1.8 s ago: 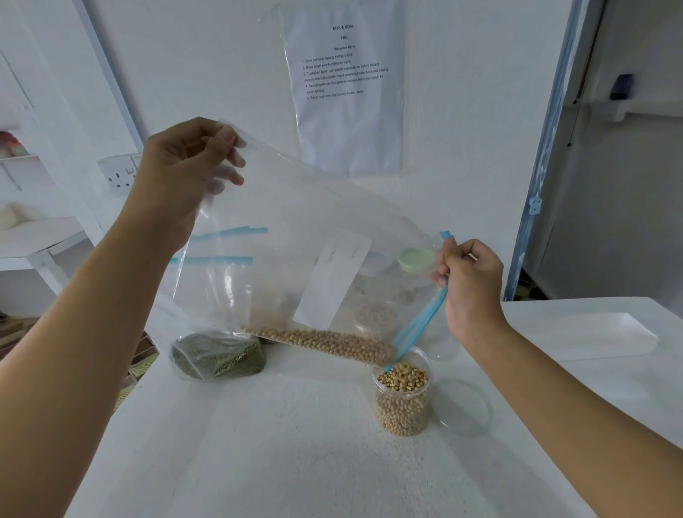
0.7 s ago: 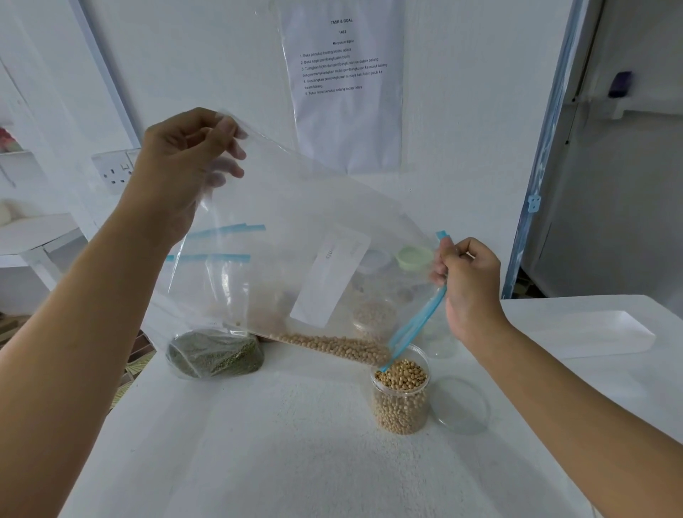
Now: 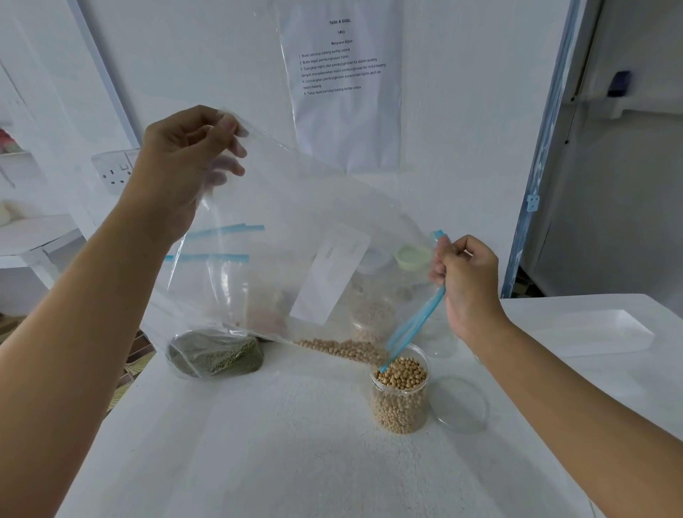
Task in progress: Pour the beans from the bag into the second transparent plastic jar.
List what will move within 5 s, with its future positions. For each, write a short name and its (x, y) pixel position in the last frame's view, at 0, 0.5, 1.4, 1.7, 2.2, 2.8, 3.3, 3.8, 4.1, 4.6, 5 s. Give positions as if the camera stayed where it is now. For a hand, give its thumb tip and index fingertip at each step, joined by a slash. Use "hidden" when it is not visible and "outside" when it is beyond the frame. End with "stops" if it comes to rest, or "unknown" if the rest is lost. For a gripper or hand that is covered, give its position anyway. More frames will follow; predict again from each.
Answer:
clear zip bag for soybeans: (302, 256) (310, 255) (318, 249) (329, 249) (334, 243) (343, 251) (350, 256) (334, 273) (355, 249) (407, 234) (394, 232)
left hand: (233, 121)/(243, 134) (253, 116)/(259, 133) (274, 106)/(279, 127) (296, 107)/(301, 128) (304, 100)/(297, 115) (330, 103)/(323, 119) (365, 162)/(346, 141) (265, 254)/(260, 239) (306, 177)/(292, 189) (403, 163)/(381, 159) (372, 156)/(353, 163)
right hand: (444, 238)/(455, 260) (452, 247)/(461, 269) (459, 252)/(465, 273) (464, 260)/(468, 283) (467, 261)/(472, 283) (477, 266)/(478, 288) (476, 277)/(480, 297) (471, 272)/(473, 292) (479, 275)/(476, 290) (495, 294)/(491, 306) (494, 288)/(488, 301)

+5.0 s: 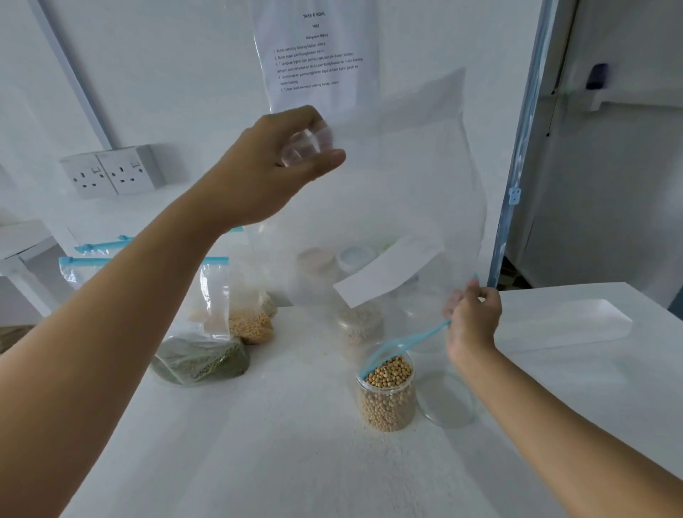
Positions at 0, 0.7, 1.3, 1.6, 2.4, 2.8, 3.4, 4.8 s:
clear zip bag for soybeans: (374, 230) (293, 292) (323, 368) (345, 364) (459, 352) (492, 333) (591, 331) (605, 361)
left hand: (343, 152)/(326, 160) (192, 296)/(197, 305) (261, 304)/(256, 316) (335, 271)/(336, 283) (366, 251)/(377, 262) (434, 230)/(426, 237) (505, 258)/(502, 237) (487, 312)/(489, 311)
right hand: (476, 283)/(471, 295) (397, 210)/(400, 229) (343, 260)/(356, 264) (351, 289)/(361, 269) (531, 262)/(517, 252) (547, 235)/(535, 246) (622, 251)/(613, 254) (644, 338)/(614, 311)

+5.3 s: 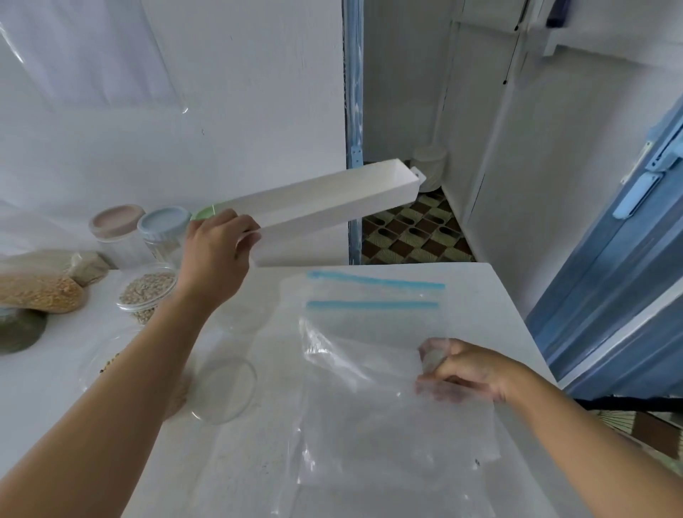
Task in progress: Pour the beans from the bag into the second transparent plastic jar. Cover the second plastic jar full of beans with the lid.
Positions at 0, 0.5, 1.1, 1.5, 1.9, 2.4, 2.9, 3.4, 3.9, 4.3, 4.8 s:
clear zip bag for soybeans: (393, 385) (394, 410) (384, 398) stops
clear plastic jar of soybeans: (112, 368) (112, 368) (112, 368) (112, 368) (129, 380) (95, 382) (117, 387) (111, 387) (102, 389) stops
clear round jar lid: (222, 390) (222, 390) (222, 390) (222, 390) (222, 395) (153, 349) (58, 354) (69, 368) (76, 364) (64, 368) (66, 366)
long white plastic tray: (318, 203) (368, 309) (362, 320) (379, 320) stops
left hand: (249, 233)/(249, 236) (297, 319)/(301, 321) (295, 342)/(303, 332) (181, 322)/(185, 322) (124, 395)/(131, 328) (83, 406)/(100, 331) (112, 402)/(112, 339) (113, 405)/(109, 346) (99, 397)/(109, 340) (99, 398)/(113, 343) (98, 396)/(111, 338)
right hand: (422, 387)/(416, 361) (426, 377)/(428, 362) (408, 338)/(423, 338) (264, 358)/(270, 364) (182, 432)/(202, 363) (103, 350)/(142, 317) (24, 389)/(77, 348) (54, 410)/(32, 354) (13, 381)/(73, 329) (31, 401)/(26, 357) (19, 394)/(58, 337)

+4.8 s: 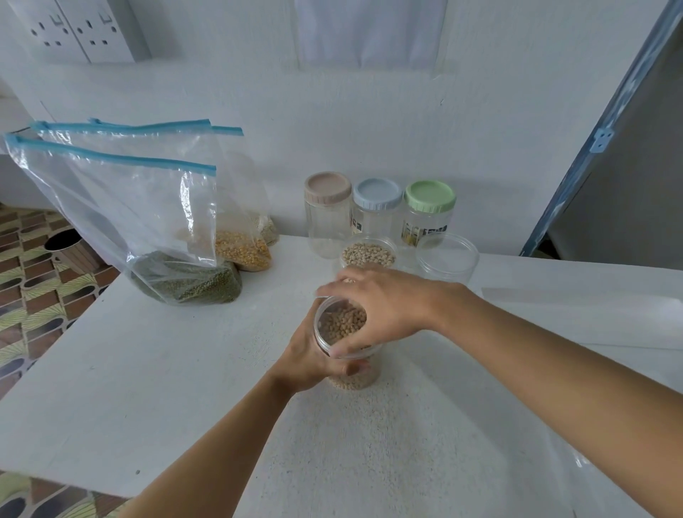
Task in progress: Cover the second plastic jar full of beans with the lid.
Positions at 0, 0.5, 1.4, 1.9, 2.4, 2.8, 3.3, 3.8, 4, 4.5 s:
clear plastic jar of soybeans: (348, 348) (347, 348) (348, 346) (348, 346) (345, 347) (310, 309) (315, 273) (315, 265) stops
clear round jar lid: (346, 325) (347, 324) (347, 322) (348, 323) (346, 325) (307, 288) (312, 253) (315, 246) stops
empty clear plastic jar: (444, 264) (444, 264) (444, 264) (444, 264) (444, 264) (444, 264) (444, 264) (444, 264) (444, 264) (440, 287)
left hand: (364, 357)/(346, 302) (363, 359)/(343, 304) (363, 352)/(347, 310) (365, 354)/(349, 308) (314, 317)/(326, 306) (285, 280)/(295, 276) (294, 242)/(301, 242) (294, 255)/(283, 252) (349, 259)/(354, 258) (410, 255)/(411, 248)
right hand: (327, 346)/(322, 295) (334, 343)/(321, 300) (317, 343)/(325, 288) (314, 339)/(334, 286) (349, 313)/(352, 330) (314, 295)/(339, 299) (323, 256)/(333, 251) (361, 252)/(361, 244) (425, 255)/(429, 248) (423, 289)/(437, 243)

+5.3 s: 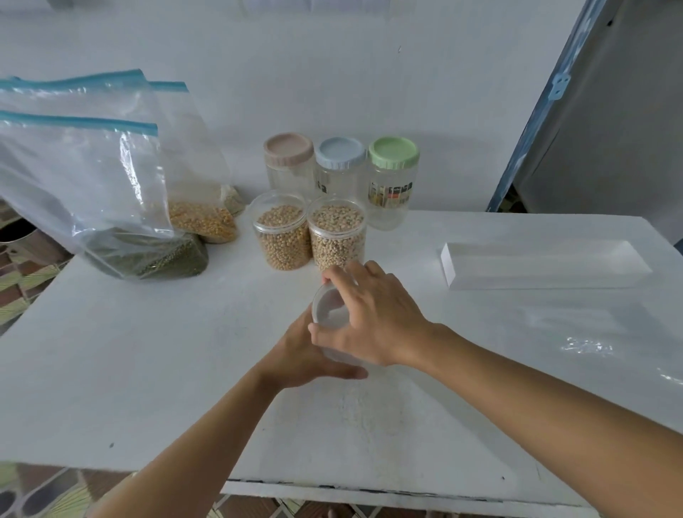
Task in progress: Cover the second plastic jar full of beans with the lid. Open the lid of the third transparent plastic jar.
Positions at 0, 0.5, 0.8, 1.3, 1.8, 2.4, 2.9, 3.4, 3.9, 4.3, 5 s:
empty clear plastic jar: (347, 334) (342, 335) (343, 333) (340, 328) (342, 330) (348, 309) (292, 312) stops
clear round jar lid: (345, 310) (340, 307) (340, 307) (336, 297) (324, 268) (413, 310) (406, 323) stops
zip bag of green mung beans: (96, 203) (96, 203) (96, 203) (96, 203) (96, 203) (96, 203) (96, 203) (96, 203) (67, 207) (59, 206) (128, 238)
left hand: (365, 368)/(353, 298) (346, 368)/(354, 311) (349, 364)/(352, 303) (341, 357)/(343, 301) (341, 361)/(346, 295) (349, 352)/(338, 285) (326, 353)/(319, 269) (79, 166)/(72, 178) outside/(13, 124) outside outside
right hand: (308, 327)/(326, 283) (308, 332)/(307, 292) (325, 339)/(296, 309) (301, 320)/(291, 288) (314, 303)/(291, 265) (414, 295)/(409, 284) (395, 255)/(386, 258) (156, 157)/(159, 164) (71, 133)/(85, 129) (95, 134)/(101, 141) (146, 119)/(154, 132)

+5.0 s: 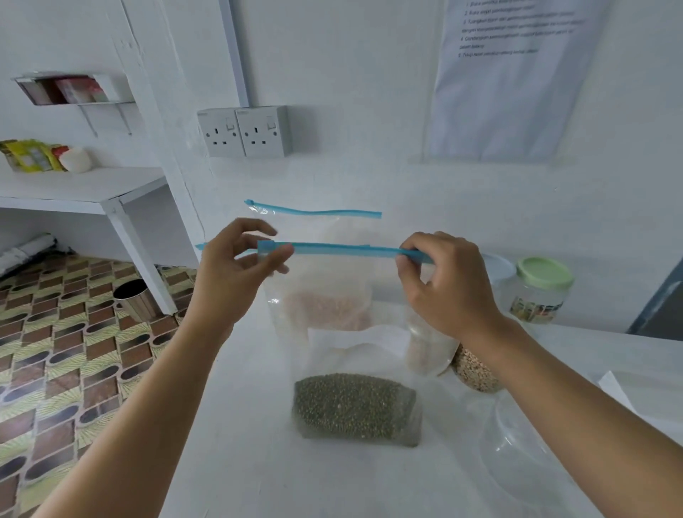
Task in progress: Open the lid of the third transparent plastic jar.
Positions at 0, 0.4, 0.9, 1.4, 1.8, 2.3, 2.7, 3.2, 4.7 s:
zip bag of green mung beans: (357, 347) (352, 351) (351, 362) (345, 346) (355, 348) (352, 346) (357, 360) (395, 390) (397, 400)
left hand: (291, 247)/(277, 238) (266, 255)/(259, 254) (266, 272)/(267, 267) (247, 253)/(251, 253) (266, 249)/(278, 249) (285, 263)/(286, 271) (337, 285)/(330, 298) (425, 341)/(417, 339) (315, 316)/(310, 355)
right hand: (403, 256)/(404, 265) (365, 256)/(363, 255) (273, 264)/(281, 268) (405, 251)/(408, 255) (450, 252)/(450, 253) (441, 238)/(436, 245) (410, 207)/(403, 208) (386, 231)/(388, 225) (471, 320)/(507, 338)

